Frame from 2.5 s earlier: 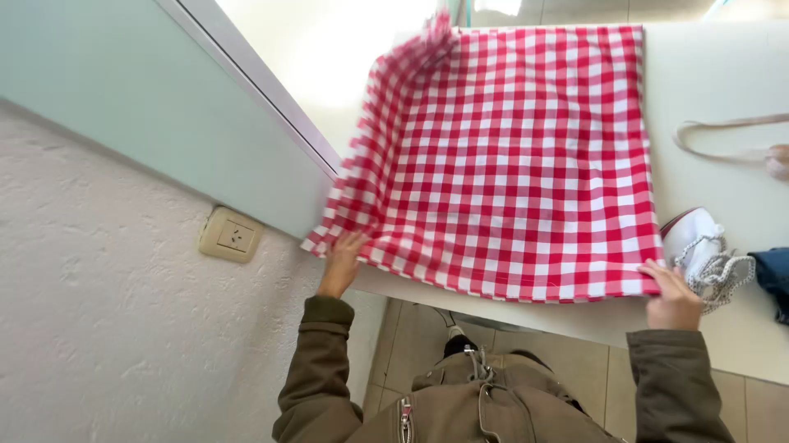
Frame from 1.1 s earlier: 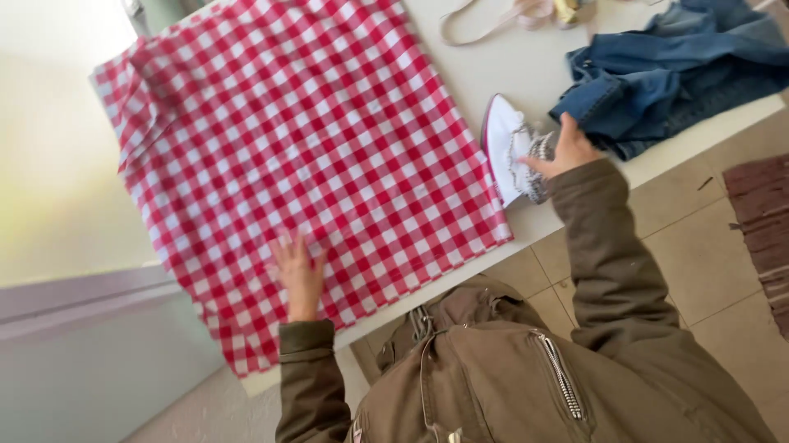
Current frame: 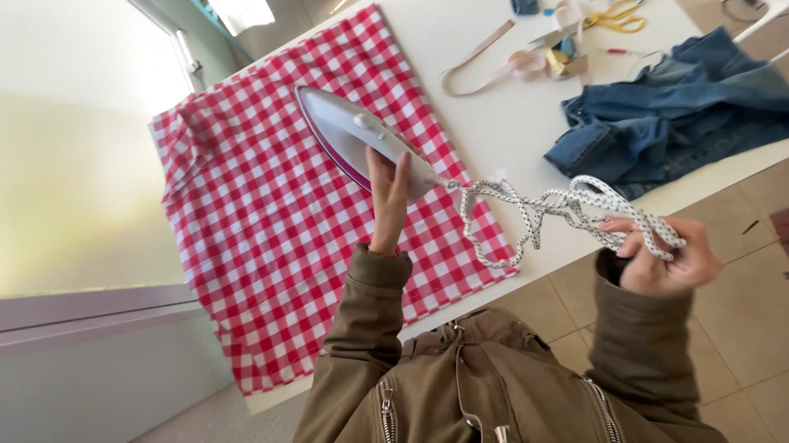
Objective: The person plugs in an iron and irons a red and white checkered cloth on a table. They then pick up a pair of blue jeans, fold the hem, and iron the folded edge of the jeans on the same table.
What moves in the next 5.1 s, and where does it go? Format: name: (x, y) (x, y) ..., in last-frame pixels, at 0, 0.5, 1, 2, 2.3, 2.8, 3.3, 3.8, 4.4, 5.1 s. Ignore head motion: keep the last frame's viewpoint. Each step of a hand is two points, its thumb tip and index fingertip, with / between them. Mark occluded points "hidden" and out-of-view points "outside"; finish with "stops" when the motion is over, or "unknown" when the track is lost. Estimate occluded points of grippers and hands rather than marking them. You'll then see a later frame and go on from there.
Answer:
white and purple corded iron: (364, 141) (322, 155) (361, 128) (500, 85) stops
left hand: (405, 157)/(385, 131) (333, 143)/(335, 138) (354, 111)/(353, 102) (475, 268)/(472, 262) (471, 255)/(452, 255) (379, 146)/(370, 167) (609, 291)/(631, 259) (632, 321)/(611, 320) (455, 111)/(467, 125) (424, 294)/(430, 293)

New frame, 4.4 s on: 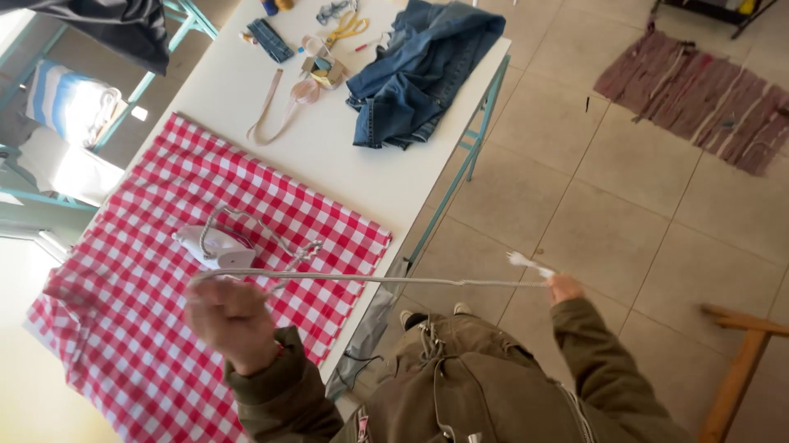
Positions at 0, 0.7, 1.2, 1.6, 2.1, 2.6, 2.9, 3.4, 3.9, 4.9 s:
left hand: (200, 292)/(227, 287) (337, 409)/(346, 402) outside/(332, 434) outside outside outside outside outside outside outside
right hand: (552, 281)/(552, 282) (616, 216)/(613, 207) unknown

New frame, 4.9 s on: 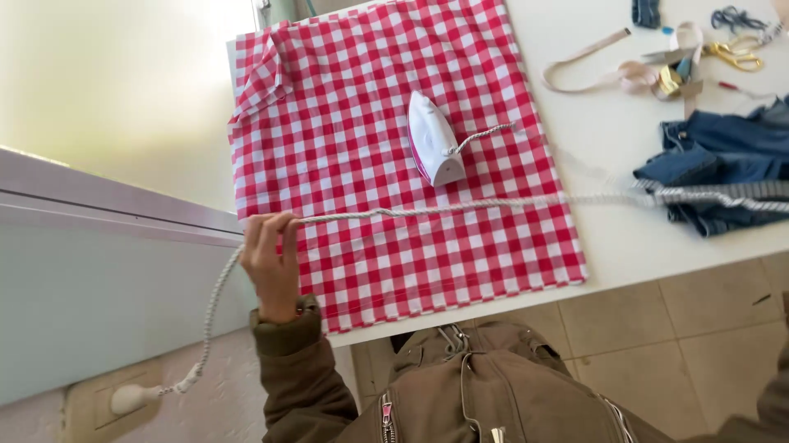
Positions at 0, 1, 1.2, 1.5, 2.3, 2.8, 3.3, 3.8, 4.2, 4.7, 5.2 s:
white and purple corded iron: (434, 139) (476, 126) (495, 126) (473, 122) (471, 128) (470, 125) (468, 125) (478, 115) (489, 104) (495, 103) (479, 116)
left hand: (302, 219)/(294, 216) (364, 197)/(342, 167) (354, 193)/(331, 167) (363, 196)/(347, 174) (360, 197)/(346, 175) (358, 194)/(345, 173) (357, 193)/(345, 172) (418, 166)/(409, 132) (468, 120)/(474, 91) (439, 136)/(434, 106) (366, 127)/(363, 108)

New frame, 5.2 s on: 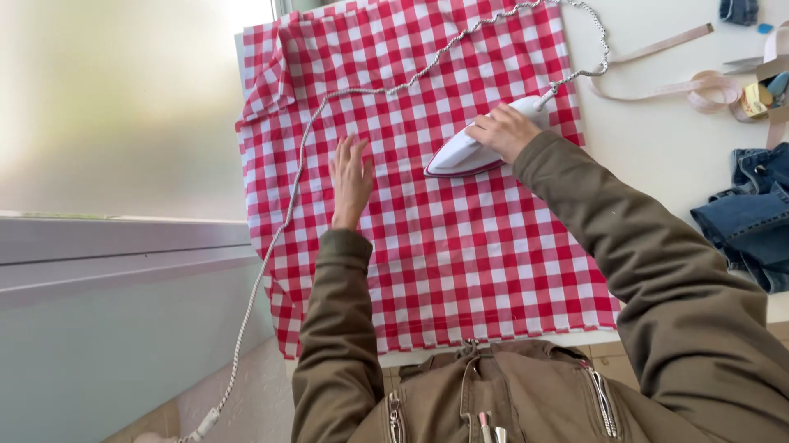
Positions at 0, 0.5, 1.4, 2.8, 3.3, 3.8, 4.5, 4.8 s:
white and purple corded iron: (487, 140) (491, 121) (437, 142) stops
blue jeans: (748, 219) (748, 219) (748, 219) outside (534, 367) (380, 305) (379, 301) (356, 289)
left hand: (367, 158)/(363, 138) (264, 192)/(250, 179) (417, 206)/(421, 196) outside (489, 337)/(481, 327) outside/(121, 429) (380, 295)/(372, 272) (275, 281)/(262, 271)
right hand: (492, 134)/(472, 126) (510, 123)/(517, 95) outside unknown

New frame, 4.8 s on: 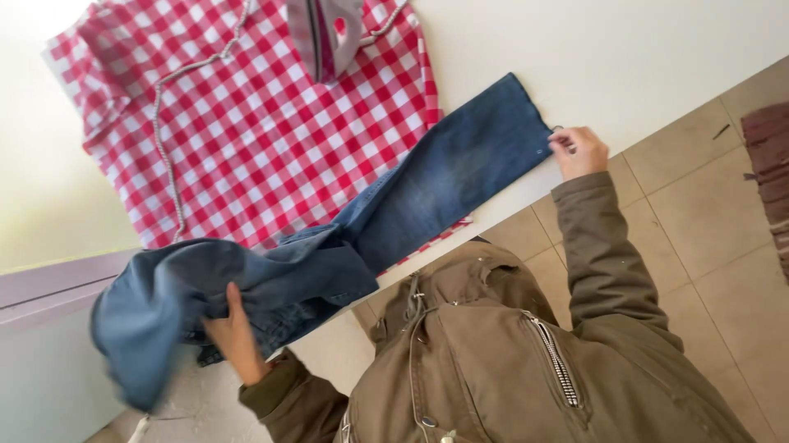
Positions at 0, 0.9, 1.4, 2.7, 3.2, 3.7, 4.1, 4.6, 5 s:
blue jeans: (327, 252) (361, 244) (327, 271) (325, 265) (329, 260) (332, 265) (308, 272) (256, 286) (364, 249)
left hand: (231, 285)/(213, 282) (318, 246)/(317, 246) (255, 274)/(248, 279) (405, 194)/(420, 183) (448, 223)/(439, 216) (398, 212)/(393, 204) (330, 253)/(335, 251) (135, 223)/(109, 221) (365, 175)/(342, 140)
right hand: (552, 143)/(554, 136) (545, 155)/(555, 151) (481, 186)/(486, 177) (466, 220)/(466, 205) (462, 214)/(460, 205) (452, 201)/(461, 185) (432, 190)/(426, 188) (375, 322)/(383, 344) (493, 214)/(489, 205)

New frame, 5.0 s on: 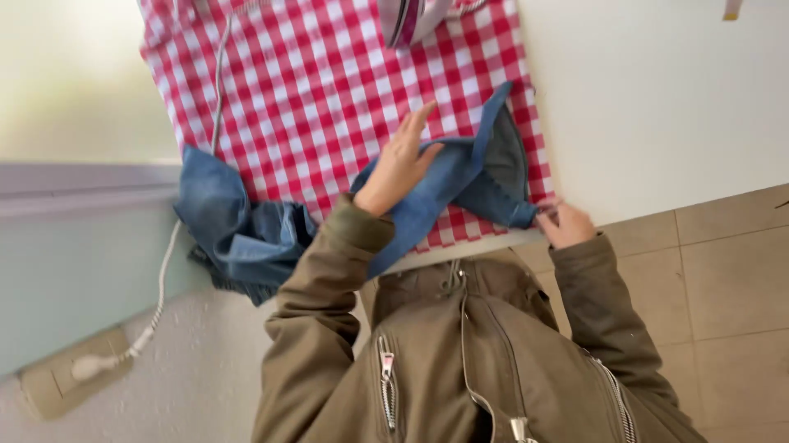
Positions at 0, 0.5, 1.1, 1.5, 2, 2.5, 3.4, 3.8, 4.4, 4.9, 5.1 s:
blue jeans: (394, 215) (368, 219) (320, 205) (334, 194) (333, 196) (338, 187) (316, 180) (310, 173) stops
left hand: (442, 149)/(433, 104) (360, 280)/(369, 243) (238, 179)/(250, 173) (444, 221)/(431, 221) (452, 211)/(441, 214) (458, 173)/(465, 160) (478, 117)/(479, 105) (499, 114)/(503, 105) (493, 105)/(491, 93) (498, 118)/(503, 107) (493, 113)/(498, 103)
right hand: (540, 225)/(538, 215) (496, 197)/(503, 171) (473, 203)/(470, 196) (480, 225)/(485, 211) (520, 170)/(507, 139) (498, 126)/(506, 123) (500, 197)/(508, 193) (494, 187)/(504, 187) (491, 174)/(502, 173) (494, 147)/(504, 142) (495, 148)/(505, 142)

